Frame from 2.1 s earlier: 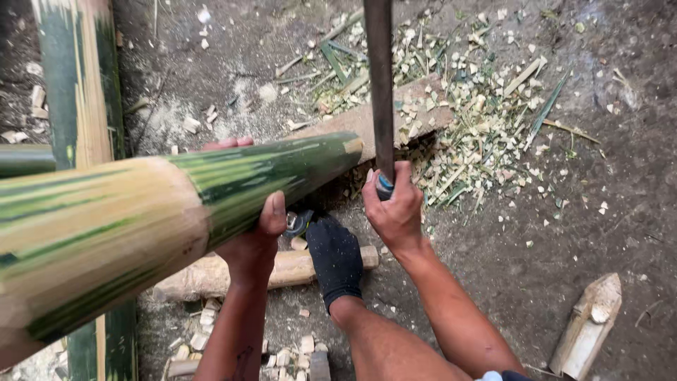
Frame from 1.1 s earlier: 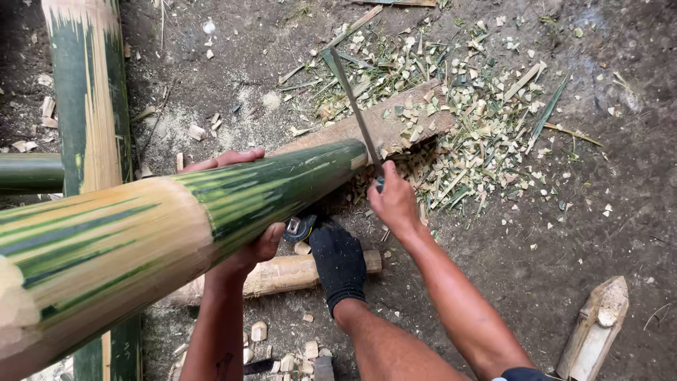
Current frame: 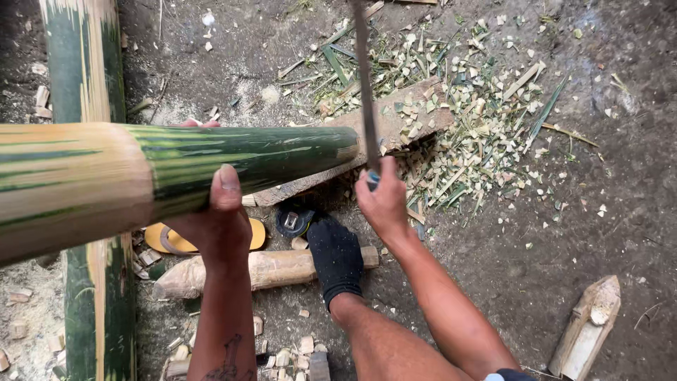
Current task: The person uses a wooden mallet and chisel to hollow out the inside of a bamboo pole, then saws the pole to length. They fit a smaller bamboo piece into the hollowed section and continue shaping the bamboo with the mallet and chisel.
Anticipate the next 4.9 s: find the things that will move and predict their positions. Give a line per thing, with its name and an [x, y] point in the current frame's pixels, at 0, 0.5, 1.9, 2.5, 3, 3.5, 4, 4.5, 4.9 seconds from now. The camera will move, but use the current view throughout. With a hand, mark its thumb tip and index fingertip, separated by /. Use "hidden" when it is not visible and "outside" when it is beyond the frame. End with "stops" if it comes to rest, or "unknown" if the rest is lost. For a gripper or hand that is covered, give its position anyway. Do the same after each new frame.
short green bamboo piece: [169, 173] [170, 169] [177, 190] [182, 201] [183, 200] [181, 218] [184, 208] [180, 201] [180, 191]
machete with dark wrapped handle: [367, 101] [364, 122] [368, 121] [354, 110] [362, 121] [366, 124] [357, 110] [400, 96] [390, 92]
left hand: [237, 173]/[177, 139] [235, 173]/[182, 131] [251, 210]/[181, 132] [258, 203]/[173, 150] [260, 210]/[180, 148] [252, 222]/[178, 153] [260, 215]/[183, 149] [250, 210]/[179, 153] [256, 197]/[187, 144]
right hand: [368, 174]/[375, 174] [359, 181]/[367, 178] [372, 185]/[379, 176] [366, 178]/[374, 175] [368, 183]/[374, 176] [372, 178]/[378, 171] [368, 177]/[377, 170] [382, 176]/[391, 175] [373, 178]/[383, 176]

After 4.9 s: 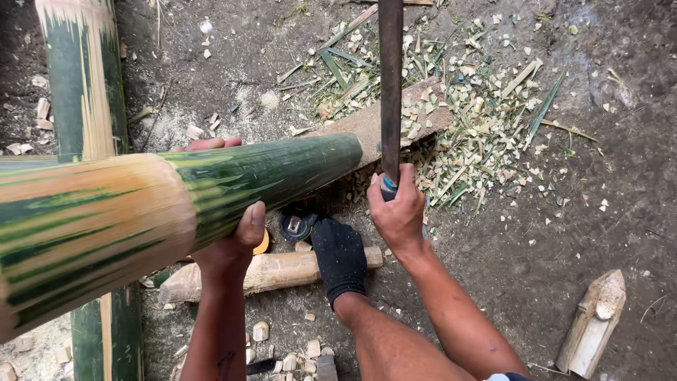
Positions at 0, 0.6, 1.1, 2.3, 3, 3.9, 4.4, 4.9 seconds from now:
short green bamboo piece: [188, 201] [191, 194] [191, 204] [189, 197] [202, 204] [225, 209] [207, 211] [224, 214]
machete with dark wrapped handle: [390, 95] [376, 110] [367, 114] [370, 106] [385, 105] [384, 96] [390, 97] [396, 101]
left hand: [263, 204]/[193, 154] [279, 197]/[232, 155] [267, 220]/[186, 160] [263, 176]/[208, 164] [284, 189]/[218, 160] [307, 190]/[242, 153] [279, 209]/[209, 158] [302, 210]/[232, 155]

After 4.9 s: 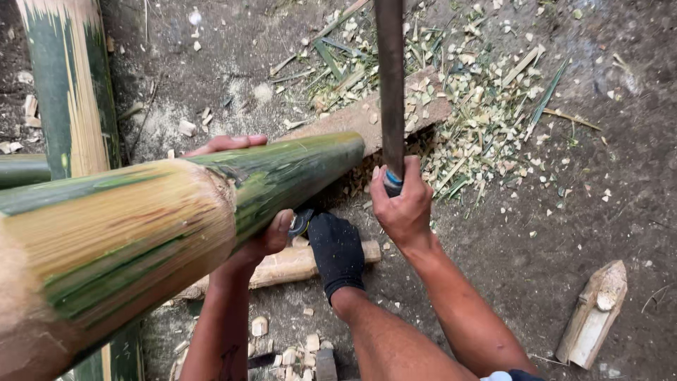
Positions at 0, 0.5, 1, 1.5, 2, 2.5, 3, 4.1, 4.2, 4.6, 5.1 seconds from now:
short green bamboo piece: [209, 216] [196, 222] [190, 217] [194, 224] [201, 215] [193, 174] [200, 207] [205, 200] [198, 195] [206, 195] [209, 198]
machete with dark wrapped handle: [391, 93] [400, 89] [387, 89] [361, 117] [368, 120] [362, 123] [389, 88] [389, 115] [401, 89] [388, 105] [390, 108]
left hand: [291, 210]/[216, 154] [268, 224]/[198, 156] [269, 219]/[194, 155] [273, 226]/[201, 162] [280, 208]/[206, 152] [267, 191]/[216, 151] [276, 186]/[207, 157] [282, 182]/[222, 152] [276, 179]/[217, 152] [283, 185]/[218, 149] [281, 198]/[211, 150]
right hand: [379, 174]/[389, 173] [383, 174]/[392, 172] [377, 173]/[386, 169] [372, 178]/[382, 172] [372, 181]/[379, 174] [363, 183]/[371, 178] [373, 173]/[384, 173] [381, 173]/[388, 170] [389, 170]/[397, 170] [382, 177]/[390, 177] [382, 178]/[393, 176]

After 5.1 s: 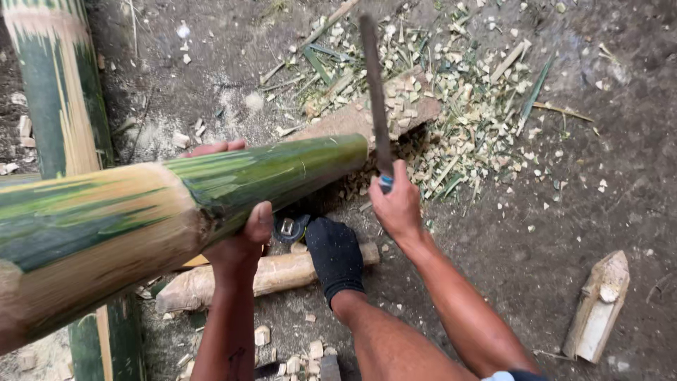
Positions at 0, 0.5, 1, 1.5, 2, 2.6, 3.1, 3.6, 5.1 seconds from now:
short green bamboo piece: [198, 206] [166, 197] [164, 232] [173, 233] [172, 227] [193, 236] [181, 224] [172, 206] [180, 204]
machete with dark wrapped handle: [378, 108] [355, 125] [338, 124] [342, 116] [350, 119] [373, 95] [372, 93] [346, 111] [367, 104]
left hand: [269, 203]/[198, 159] [225, 208]/[170, 175] [228, 213]/[149, 190] [240, 209]/[155, 188] [242, 205]/[156, 180] [276, 217]/[186, 177] [255, 205]/[183, 172] [245, 188]/[177, 164] [256, 179]/[192, 163]
right hand: [374, 177]/[385, 175] [360, 184]/[370, 178] [352, 183]/[360, 179] [352, 181]/[357, 176] [356, 178]/[364, 173] [364, 178]/[373, 179] [363, 176]/[371, 174] stops

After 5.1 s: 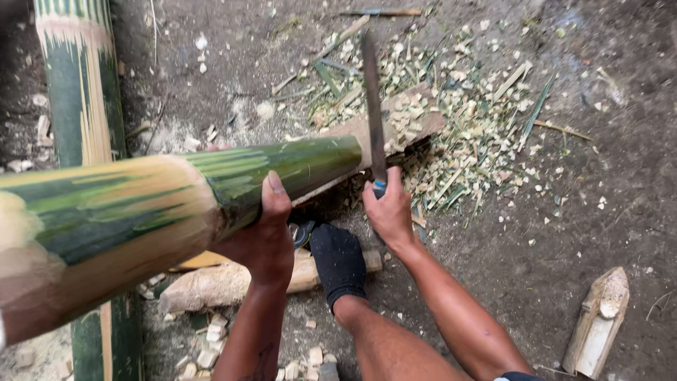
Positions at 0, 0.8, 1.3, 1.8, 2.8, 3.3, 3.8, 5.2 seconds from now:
short green bamboo piece: [201, 203] [202, 212] [205, 213] [219, 229] [218, 246] [196, 219] [199, 260] [190, 256]
machete with dark wrapped handle: [376, 119] [386, 103] [377, 111] [360, 132] [366, 137] [363, 132] [348, 130] [343, 141]
left hand: [273, 183]/[214, 165] [267, 205]/[184, 170] [275, 203]/[204, 169] [283, 226]/[189, 173] [282, 244]/[196, 182] [269, 225]/[194, 167] [277, 242]/[195, 192] [266, 252]/[202, 195]
right hand: [367, 185]/[375, 184] [367, 186]/[380, 186] [369, 190]/[379, 188] [369, 191]/[377, 187] [371, 193]/[379, 188] [364, 190]/[375, 185] [353, 191]/[363, 180] [361, 194]/[369, 189]

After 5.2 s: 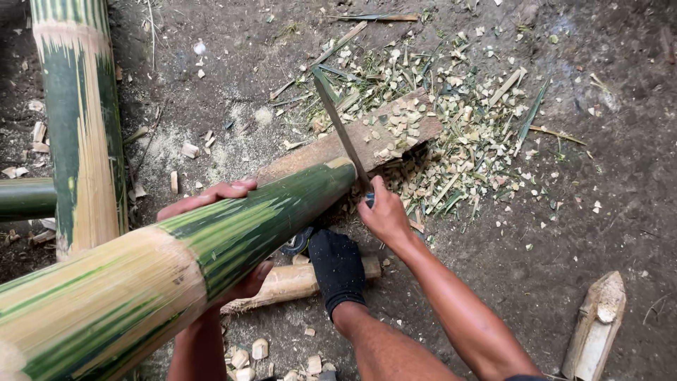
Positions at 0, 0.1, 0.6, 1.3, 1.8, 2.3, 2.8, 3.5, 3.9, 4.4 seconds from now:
short green bamboo piece: [196, 259] [183, 242] [185, 223] [192, 201] [197, 207] [204, 199] [207, 108] [341, 139] [358, 155] [367, 201]
machete with dark wrapped handle: [345, 142] [354, 128] [371, 118] [356, 127] [360, 137] [365, 138] [379, 147] [396, 157] stops
left hand: [271, 255]/[208, 198] [264, 247]/[198, 192] [265, 220]/[201, 170] [275, 196]/[217, 153] [283, 197]/[223, 151] [289, 204]/[248, 146] [306, 131]/[268, 103] [373, 168]/[354, 159] [393, 217]/[371, 191] [365, 231]/[347, 208]
right hand: [364, 195]/[371, 190] [367, 194]/[375, 192] [376, 190]/[388, 186] [363, 191]/[369, 186] [366, 192]/[375, 185] [371, 196]/[378, 189] [388, 199]/[401, 188] [385, 236]/[412, 196] [386, 241]/[425, 209] [358, 239]/[378, 203]

